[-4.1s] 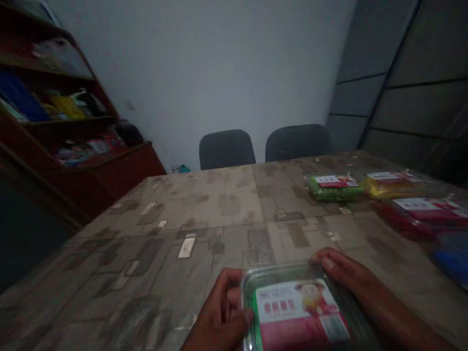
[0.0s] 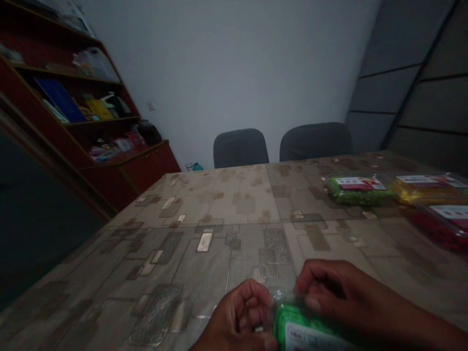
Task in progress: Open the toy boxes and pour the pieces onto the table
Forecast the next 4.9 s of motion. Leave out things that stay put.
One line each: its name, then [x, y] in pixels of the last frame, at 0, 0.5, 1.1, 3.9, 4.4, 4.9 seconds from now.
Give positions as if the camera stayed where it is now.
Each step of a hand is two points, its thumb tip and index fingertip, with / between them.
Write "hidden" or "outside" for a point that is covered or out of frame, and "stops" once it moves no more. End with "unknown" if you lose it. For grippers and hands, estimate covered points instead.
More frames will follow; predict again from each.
clear box of dark green pieces: [307, 336] [305, 341] [310, 342] outside outside outside
left hand: outside/[266, 313] [285, 339]/[270, 318] [284, 326]/[272, 319] outside/[301, 293] outside/[298, 299] outside/[302, 299]
right hand: [302, 308]/[306, 308] [311, 321]/[305, 324] [307, 311]/[303, 321] unknown

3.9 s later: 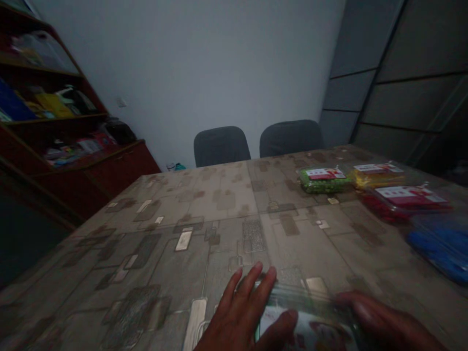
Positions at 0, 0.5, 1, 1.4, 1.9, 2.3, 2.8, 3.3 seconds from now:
clear box of dark green pieces: [303, 327] [307, 334] [306, 324] [283, 264] [276, 262] [278, 264] [274, 267] [280, 284]
left hand: [285, 339]/[272, 275] [281, 339]/[269, 281] [274, 343]/[271, 280] [273, 314]/[270, 254] [263, 307]/[263, 251] [257, 301]/[266, 261] [238, 247]/[232, 239] [232, 280]/[230, 264]

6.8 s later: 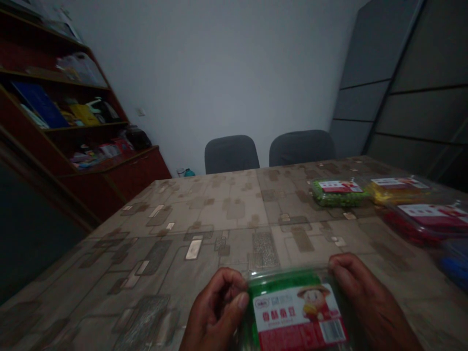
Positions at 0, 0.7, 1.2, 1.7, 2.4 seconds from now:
right hand: [336, 261]/[328, 276] [327, 257]/[319, 276] [318, 255]/[319, 279] [322, 258]/[311, 277] [331, 275]/[312, 267]

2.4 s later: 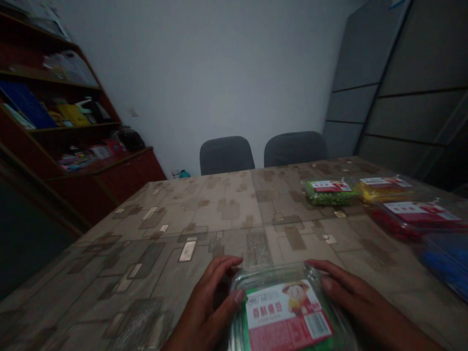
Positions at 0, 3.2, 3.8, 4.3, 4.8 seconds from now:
clear box of dark green pieces: [287, 315] [282, 294] stops
clear box of lime green pieces: [329, 192] [321, 190] [312, 189] [298, 213] [291, 217]
left hand: [239, 296]/[241, 265] [306, 197]/[300, 181] [298, 192]/[293, 188] [284, 215]/[275, 198] [274, 226]/[261, 202]
right hand: [321, 272]/[304, 265] [336, 191]/[340, 191] [332, 195]/[333, 193] [326, 216]/[334, 225] [319, 227]/[323, 231]

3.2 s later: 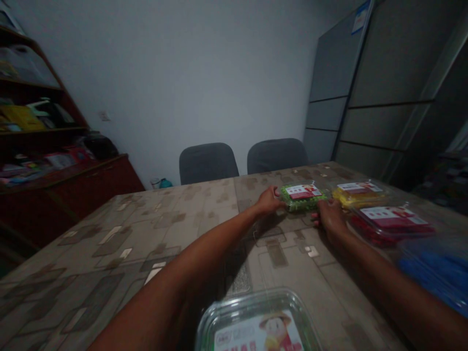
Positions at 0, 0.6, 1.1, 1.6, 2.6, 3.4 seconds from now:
clear box of lime green pieces: [302, 198] [293, 198] [276, 229] [269, 235] [273, 244] [269, 237]
left hand: [288, 206]/[281, 189] [280, 201]/[275, 196] [262, 231]/[254, 211] [251, 245]/[238, 217] [243, 259]/[244, 231] [252, 226]/[246, 225]
right hand: [316, 198]/[321, 198] [313, 203]/[314, 200] [306, 230]/[315, 237] [299, 241]/[305, 245] [301, 250]/[303, 244] [301, 237]/[303, 231]

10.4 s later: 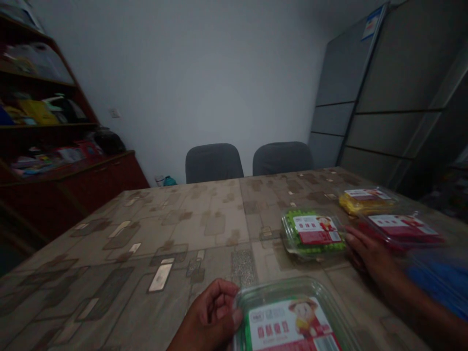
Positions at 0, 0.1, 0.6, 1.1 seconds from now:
clear box of dark green pieces: [291, 324] [291, 326] [293, 330] [296, 334]
clear box of lime green pieces: [314, 234] [312, 243] [313, 243] [310, 241]

